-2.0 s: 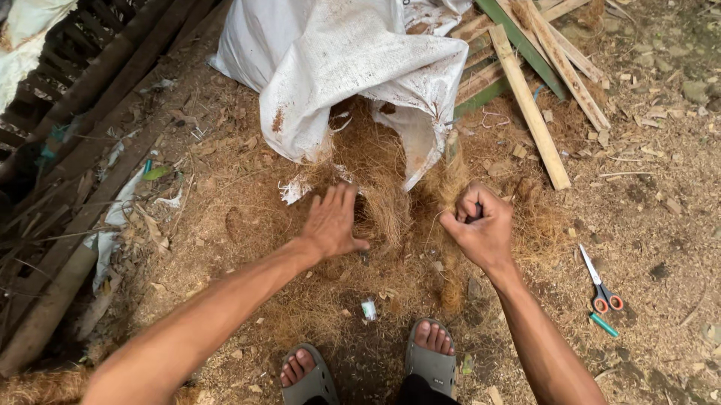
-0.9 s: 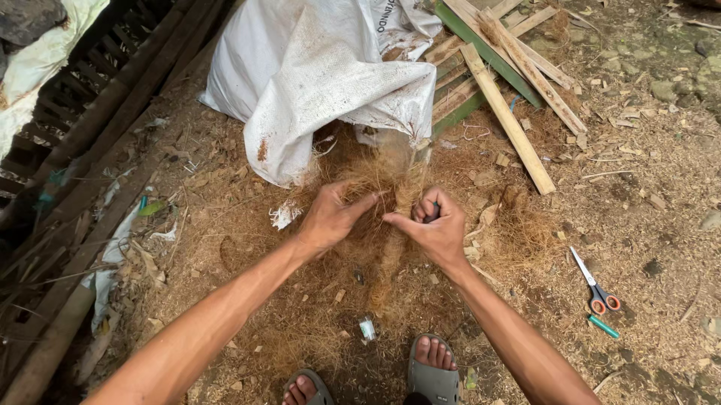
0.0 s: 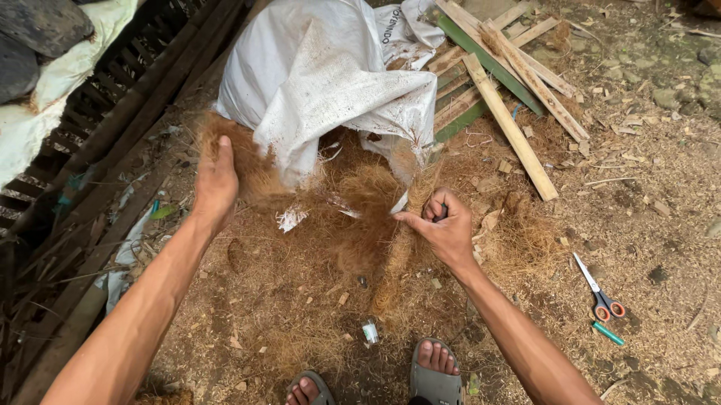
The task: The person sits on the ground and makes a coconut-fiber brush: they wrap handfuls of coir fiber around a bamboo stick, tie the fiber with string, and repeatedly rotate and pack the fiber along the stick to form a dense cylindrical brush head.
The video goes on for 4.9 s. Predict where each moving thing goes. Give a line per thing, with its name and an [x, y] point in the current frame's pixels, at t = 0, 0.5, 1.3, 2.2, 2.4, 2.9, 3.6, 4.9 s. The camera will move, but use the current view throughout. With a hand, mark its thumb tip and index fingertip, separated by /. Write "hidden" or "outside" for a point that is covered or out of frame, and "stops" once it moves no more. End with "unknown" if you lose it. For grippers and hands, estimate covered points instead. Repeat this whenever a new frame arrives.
coir-wrapped bamboo stick: [403, 239] [381, 220] [376, 229] [359, 234] [359, 234] [353, 250] [350, 241] [362, 241]
dark thread spool with teal core: [440, 211] hidden hidden hidden hidden hidden [384, 226] [374, 209]
handful of coir fiber: [239, 155] [303, 46] [337, 111] [342, 115] [341, 121] [332, 163] [323, 170] [346, 164]
left hand: [227, 137]/[228, 122] [304, 42]/outside [347, 113]/[364, 93] [332, 109]/[335, 70] [350, 125]/[339, 94] [346, 173]/[350, 160] [351, 174]/[351, 176] [374, 168]/[372, 164]
right hand: [405, 215]/[433, 218] [376, 193]/[399, 196] [354, 175]/[368, 184] [349, 187]/[355, 195] [345, 191]/[353, 199] [324, 214]/[337, 222] [366, 253]/[389, 241] [356, 220]/[368, 217]

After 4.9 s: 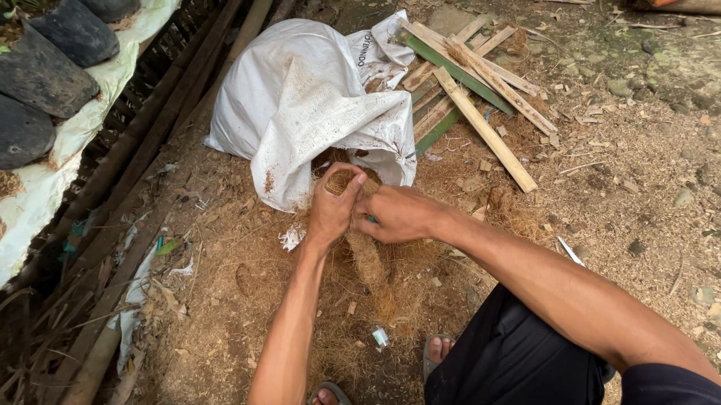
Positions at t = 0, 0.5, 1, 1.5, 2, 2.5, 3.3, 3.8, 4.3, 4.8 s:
coir-wrapped bamboo stick: [364, 250] [364, 249] [365, 246] [380, 241] [410, 271] [383, 240] [399, 257] [390, 275] [392, 258] [401, 257]
dark thread spool with teal core: [371, 218] [405, 196] [414, 183] [416, 181] [418, 178] [419, 176] [405, 175] [404, 237] [405, 159] [429, 270]
left hand: [366, 181]/[364, 177] [370, 199]/[359, 199] [375, 203]/[362, 181] [392, 208]/[375, 173] [452, 243]/[443, 215] [397, 194]/[395, 212] [419, 220]/[430, 217] [440, 220]/[446, 198] [416, 223]/[419, 221] [429, 207]/[427, 210]
right hand: [356, 230]/[367, 226] [397, 212]/[393, 211] [400, 204]/[408, 204] [413, 192]/[430, 197] [362, 240]/[372, 225] [392, 192]/[413, 193] [396, 198]/[405, 201] [414, 233]/[426, 221] [385, 178]/[404, 185] [434, 243]/[455, 240]

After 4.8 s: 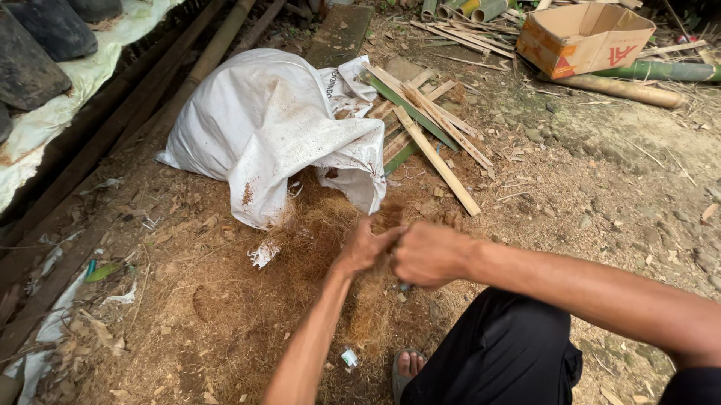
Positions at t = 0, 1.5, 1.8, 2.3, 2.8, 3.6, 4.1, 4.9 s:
coir-wrapped bamboo stick: [375, 276] [384, 308] [395, 292] [365, 254] [407, 282] [405, 251] [412, 287] [398, 277]
dark thread spool with teal core: [404, 286] hidden [348, 238] hidden hidden hidden [338, 274] [376, 279]
left hand: [402, 227]/[399, 230] [427, 287]/[424, 266] [430, 292]/[418, 277] [386, 226]/[383, 238] [437, 284]/[426, 260] [415, 260]/[410, 245] [432, 303]/[403, 274] [407, 249]/[405, 250]
right hand: [409, 260]/[428, 256] [373, 304]/[378, 288] [359, 267]/[367, 247] [408, 260]/[421, 260] [373, 268]/[386, 256] [400, 277]/[414, 272] [348, 296]/[359, 284] [403, 268]/[404, 262]

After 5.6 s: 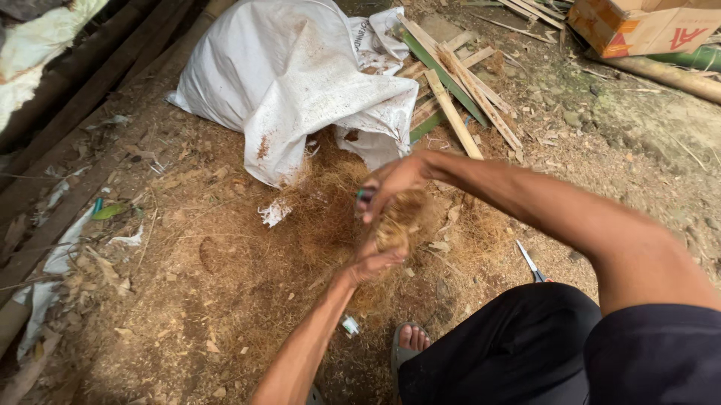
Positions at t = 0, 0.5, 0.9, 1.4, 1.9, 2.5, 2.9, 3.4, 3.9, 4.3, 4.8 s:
coir-wrapped bamboo stick: [389, 242] [382, 225] [402, 274] [406, 231] [394, 149] [373, 159] [374, 175] [342, 135] [328, 163] [320, 156] [360, 144]
dark thread spool with teal core: [365, 197] [439, 233] [392, 274] [397, 193] [443, 141] [418, 178] [412, 198] [401, 201] [389, 203] [400, 199] [414, 193]
left hand: [405, 253]/[393, 213] [400, 228]/[397, 227] [435, 253]/[432, 238] [414, 233]/[410, 238] [399, 152]/[398, 137] [361, 159]/[376, 136] [393, 164]/[395, 158] [352, 138]/[334, 103] [362, 158]/[367, 167] [357, 157]/[345, 143] [383, 182]/[400, 159]
right hand: [364, 220]/[373, 221] [426, 238]/[428, 241] [415, 271]/[419, 264] [390, 212]/[398, 208] [420, 144]/[428, 157] [390, 191]/[419, 196] [386, 216]/[413, 214] [377, 178]/[394, 191] [364, 224]/[391, 217] [359, 212]/[380, 219] [386, 205]/[420, 201]

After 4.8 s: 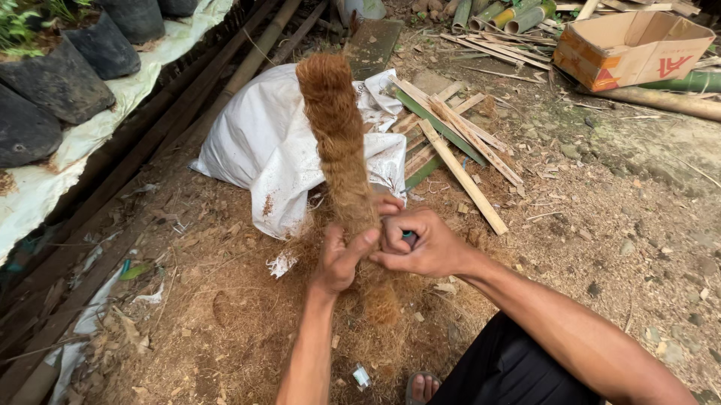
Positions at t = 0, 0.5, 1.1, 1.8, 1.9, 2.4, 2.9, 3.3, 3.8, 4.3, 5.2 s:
coir-wrapped bamboo stick: [351, 197] [318, 197] [308, 195] [305, 191] [313, 184] [344, 175] [333, 176] [314, 172] [352, 172] [381, 205] [383, 293]
dark thread spool with teal core: [408, 237] [393, 246] [387, 243] [381, 239] [387, 224] [402, 219] [391, 241] [396, 225] [398, 219] [424, 193] [424, 221]
left hand: [374, 230]/[390, 207] [335, 212]/[357, 206] [353, 216]/[336, 185] [340, 206]/[354, 201] [339, 218]/[339, 185] [381, 230]/[383, 210] [363, 208]/[360, 196] [352, 217]/[351, 184] [372, 206]/[344, 182] [365, 228]/[373, 208] [390, 283]/[393, 290]
right hand: [383, 250]/[415, 244] [368, 257]/[395, 261] [359, 248]/[376, 255] [359, 254]/[375, 246] [360, 244]/[381, 234] [379, 248]/[398, 228] [369, 255]/[397, 257] [372, 246]/[394, 237] [377, 237]/[396, 234] [398, 201]/[423, 211] [412, 252]/[430, 237]

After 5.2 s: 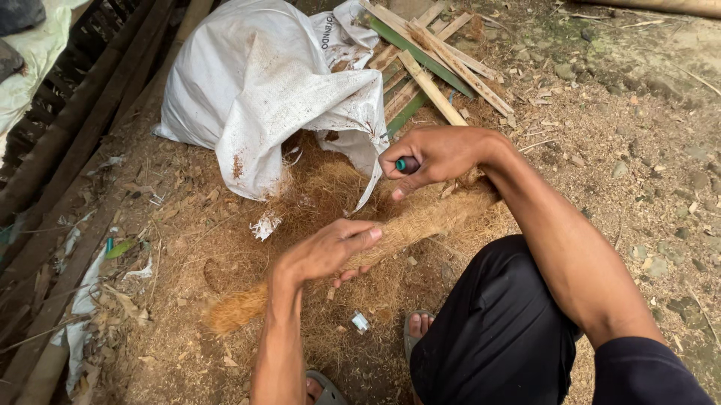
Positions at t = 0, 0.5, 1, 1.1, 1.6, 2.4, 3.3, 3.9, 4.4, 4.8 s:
coir-wrapped bamboo stick: [372, 244] [353, 252] [294, 151] [300, 143] [327, 161] [375, 224] [340, 190] [360, 181] [377, 227] [352, 208]
dark thread spool with teal core: [407, 165] [417, 164] [403, 180] [400, 183] [384, 201] hidden [380, 182] [382, 167] [397, 130] [401, 181]
left hand: [377, 234]/[383, 239] [368, 273]/[380, 251] [315, 161]/[291, 126] [310, 162]/[286, 130] [341, 176]/[303, 149] [371, 244]/[383, 211] [360, 186]/[362, 156] [367, 186]/[353, 145] [400, 229]/[402, 213] [377, 194]/[374, 172]
right hand: [396, 200]/[414, 182] [409, 187]/[423, 187] [361, 194]/[373, 190] [362, 202]/[381, 201] [366, 211]/[389, 216] [397, 208]/[395, 213] [361, 200]/[377, 198] [372, 195]/[374, 188] [375, 158]/[386, 153] [390, 195]/[392, 192]

